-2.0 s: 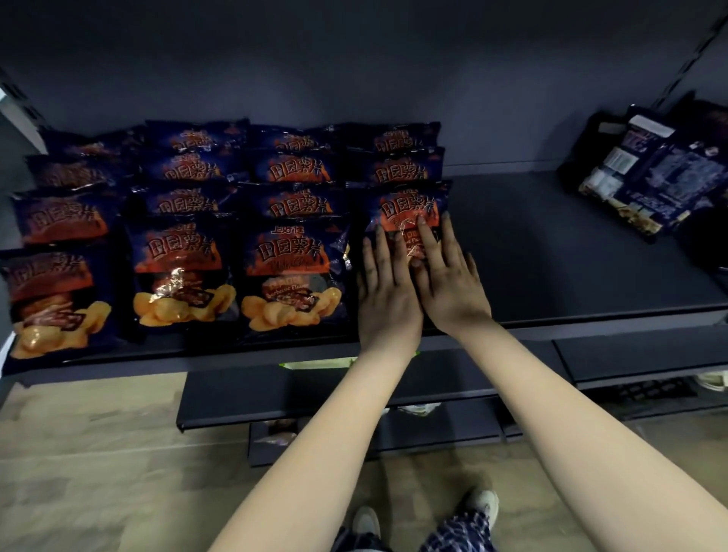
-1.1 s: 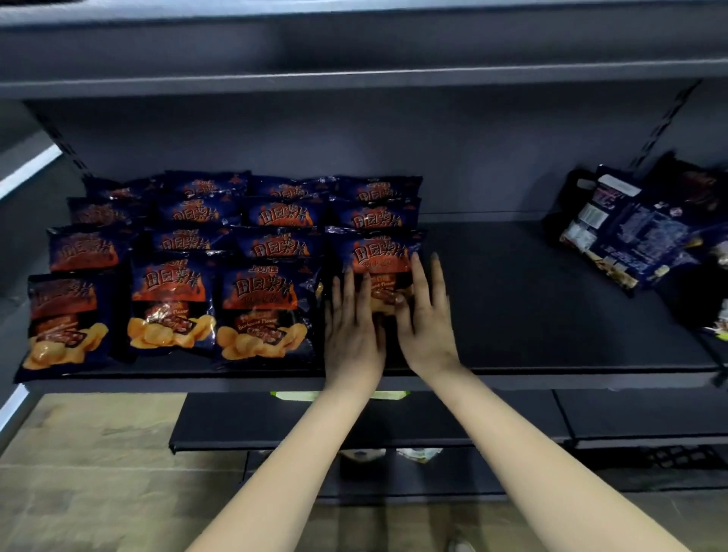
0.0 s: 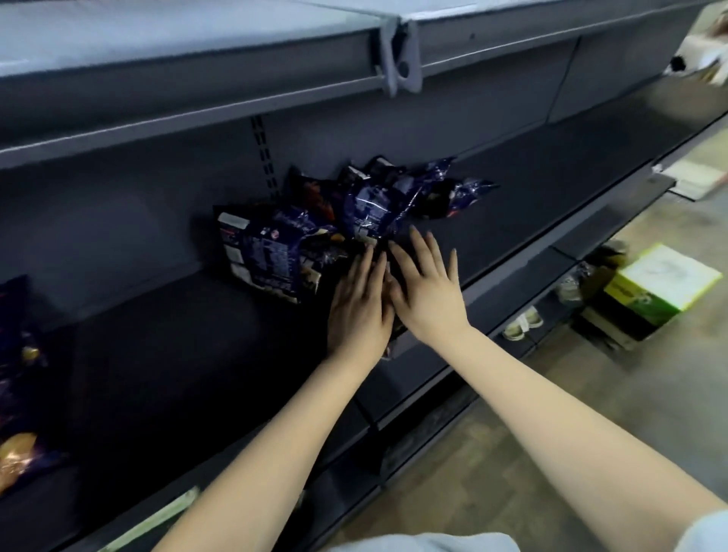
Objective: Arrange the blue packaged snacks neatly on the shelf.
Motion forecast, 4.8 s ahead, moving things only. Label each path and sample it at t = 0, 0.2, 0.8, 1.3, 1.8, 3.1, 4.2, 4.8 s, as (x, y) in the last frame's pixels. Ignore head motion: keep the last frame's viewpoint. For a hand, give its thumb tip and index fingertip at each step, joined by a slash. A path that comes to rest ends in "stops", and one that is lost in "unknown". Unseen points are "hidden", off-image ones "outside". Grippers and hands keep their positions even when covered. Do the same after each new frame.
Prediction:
blue chip bag: (400, 273) (400, 273) (401, 278) (401, 278) (284, 270) outside outside outside
left hand: (386, 296)/(379, 250) (403, 305)/(396, 262) (407, 311)/(400, 268) (390, 313)/(392, 250) (260, 288)/(260, 287) outside outside outside
right hand: (391, 276)/(394, 243) (402, 291)/(406, 258) (405, 295)/(408, 266) (432, 263)/(423, 233) (327, 272)/(319, 248) outside/(7, 418) outside outside

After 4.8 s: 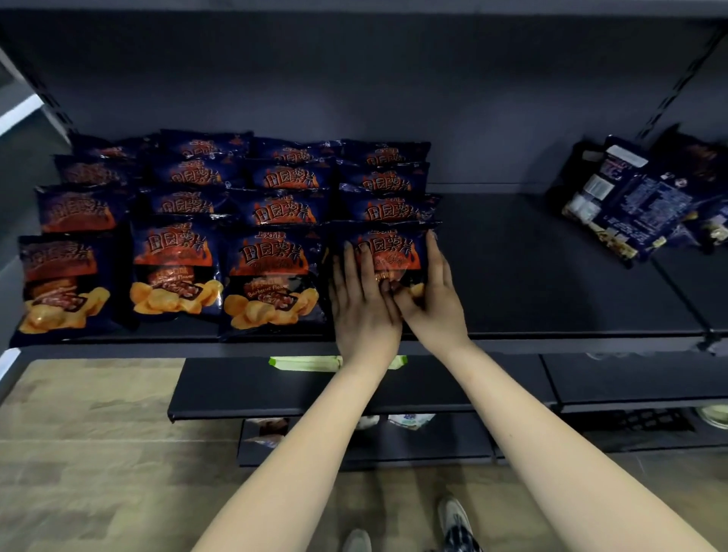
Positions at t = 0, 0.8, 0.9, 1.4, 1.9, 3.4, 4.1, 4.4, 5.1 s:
blue chip bag: (626, 199) (626, 199) (626, 199) (626, 199) (636, 199) (539, 302) (529, 230) (517, 233) (466, 172)
left hand: (383, 281)/(361, 245) (423, 307)/(417, 259) (447, 295)/(445, 245) (603, 276)/(621, 229) (677, 240)/(629, 198) (542, 249)/(529, 244) (523, 227)/(514, 203) (505, 243)/(483, 203) (498, 264)/(468, 242)
right hand: (389, 284)/(433, 228) (426, 281)/(455, 235) (444, 282)/(469, 236) (612, 267)/(637, 232) (658, 255)/(703, 215) (560, 273)/(516, 223) (571, 236)/(577, 199) (529, 253)/(533, 225) (485, 197)/(511, 170)

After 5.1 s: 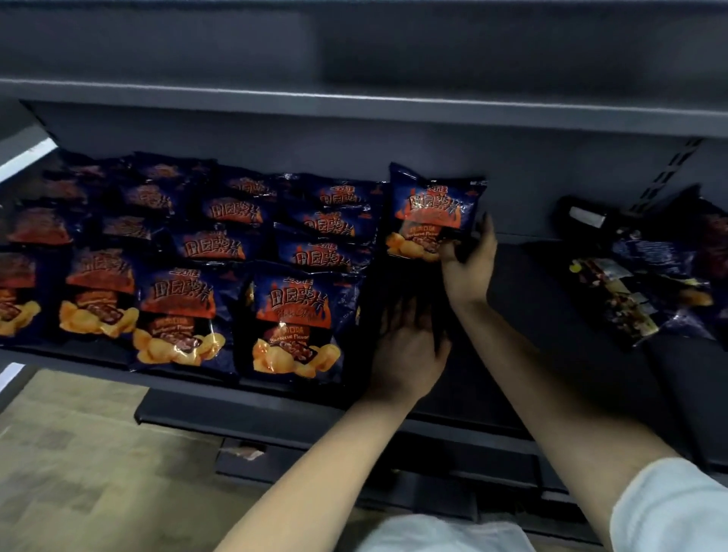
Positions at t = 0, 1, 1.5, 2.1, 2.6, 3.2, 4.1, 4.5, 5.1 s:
blue chip bag: (626, 298) (626, 298) (626, 298) (605, 289) (610, 282) (629, 299) (464, 320) (448, 312) (444, 292)
left hand: (443, 327)/(422, 295) (459, 350)/(459, 310) (562, 391)/(562, 345) (637, 339)/(645, 282) (625, 335)/(640, 289) (688, 336)/(677, 282) (470, 341)/(440, 295) (441, 322)/(397, 268) (446, 343)/(393, 275)
right hand: (449, 247)/(485, 219) (494, 388)/(517, 346) (578, 422)/(607, 373) (655, 342)/(671, 283) (638, 342)/(651, 289) (644, 334)/(689, 283) (480, 367)/(504, 316) (444, 368)/(506, 299) (443, 342)/(499, 287)

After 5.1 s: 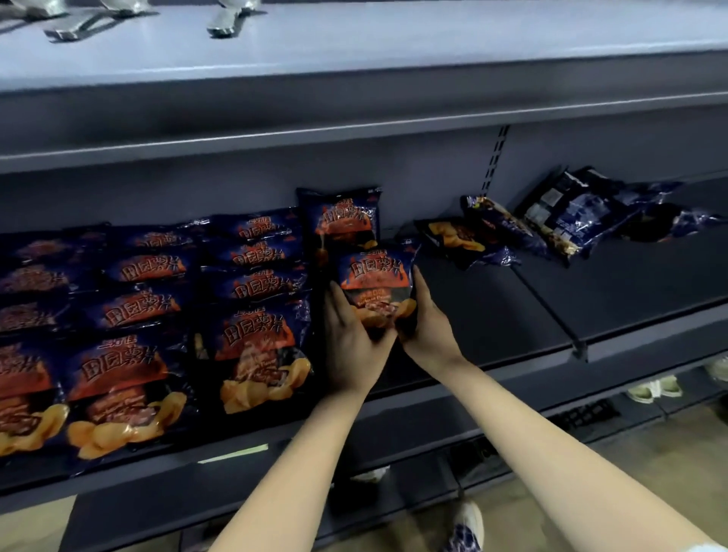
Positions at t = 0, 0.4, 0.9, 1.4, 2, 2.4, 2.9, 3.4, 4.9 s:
blue chip bag: (377, 285) (359, 259) (358, 258) (355, 255) (352, 247) stops
left hand: (392, 324)/(331, 283) (386, 328)/(341, 284) (381, 325)/(344, 289) (368, 316)/(344, 288) (368, 332)/(364, 296) (510, 278)/(520, 242) (611, 267)/(633, 232) (670, 253)/(676, 216) (699, 223)/(689, 212)
right hand: (390, 325)/(417, 266) (387, 299)/(398, 245) (384, 290)/(399, 284) (392, 291)/(395, 287) (427, 280)/(421, 294) (535, 259)/(541, 271) (660, 242)/(643, 243) (703, 238)/(720, 205) (688, 253)/(710, 213)

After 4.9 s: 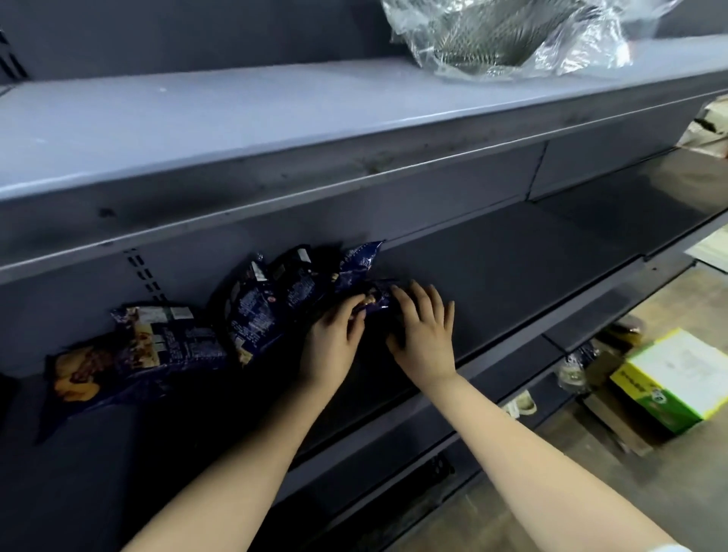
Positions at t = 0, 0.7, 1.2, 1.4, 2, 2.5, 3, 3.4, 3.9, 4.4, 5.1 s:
blue chip bag: (375, 305) (361, 293) (133, 326) (37, 361) outside outside outside outside outside stops
blue chip bag: (253, 313) (253, 313) (253, 313) (253, 313) (253, 313) (253, 313) (253, 313) (253, 313) (253, 313) (253, 313) (247, 298)
left hand: (364, 310)/(364, 294) (286, 266)/(278, 249) (83, 363)/(45, 326) outside outside outside outside outside outside (222, 374)/(201, 310) (288, 328)/(273, 305)
right hand: (390, 332)/(398, 286) (373, 292)/(382, 278) (166, 325)/(166, 319) (58, 379)/(73, 338) outside outside outside outside outside (253, 361)/(244, 302) (319, 345)/(306, 299)

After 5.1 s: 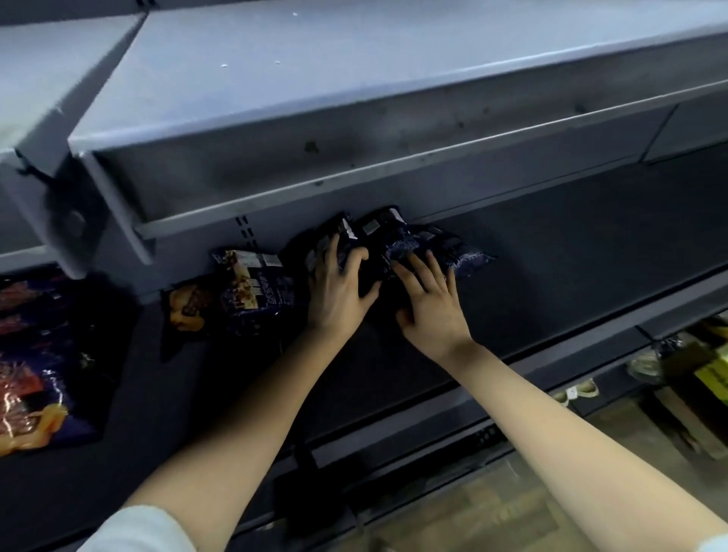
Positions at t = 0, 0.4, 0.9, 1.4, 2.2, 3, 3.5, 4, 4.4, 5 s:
blue chip bag: (336, 250) (317, 248) (255, 336) (116, 388) outside (20, 435) outside outside stops
blue chip bag: (255, 285) (255, 285) (255, 285) (255, 285) (255, 285) (255, 285) (255, 285) (255, 285) (263, 290) (328, 278)
left hand: (374, 285)/(362, 260) (291, 237)/(274, 225) (188, 287)/(199, 279) (67, 415)/(64, 382) outside outside outside (173, 352)/(153, 289) (265, 321)/(233, 268) (342, 312)/(316, 270)
right hand: (405, 305)/(396, 257) (382, 265)/(380, 230) (260, 340)/(231, 281) (70, 303)/(67, 260) outside/(10, 428) outside/(19, 410) (23, 481)/(1, 404) (224, 343)/(232, 281) (292, 342)/(296, 281) (352, 312)/(355, 262)

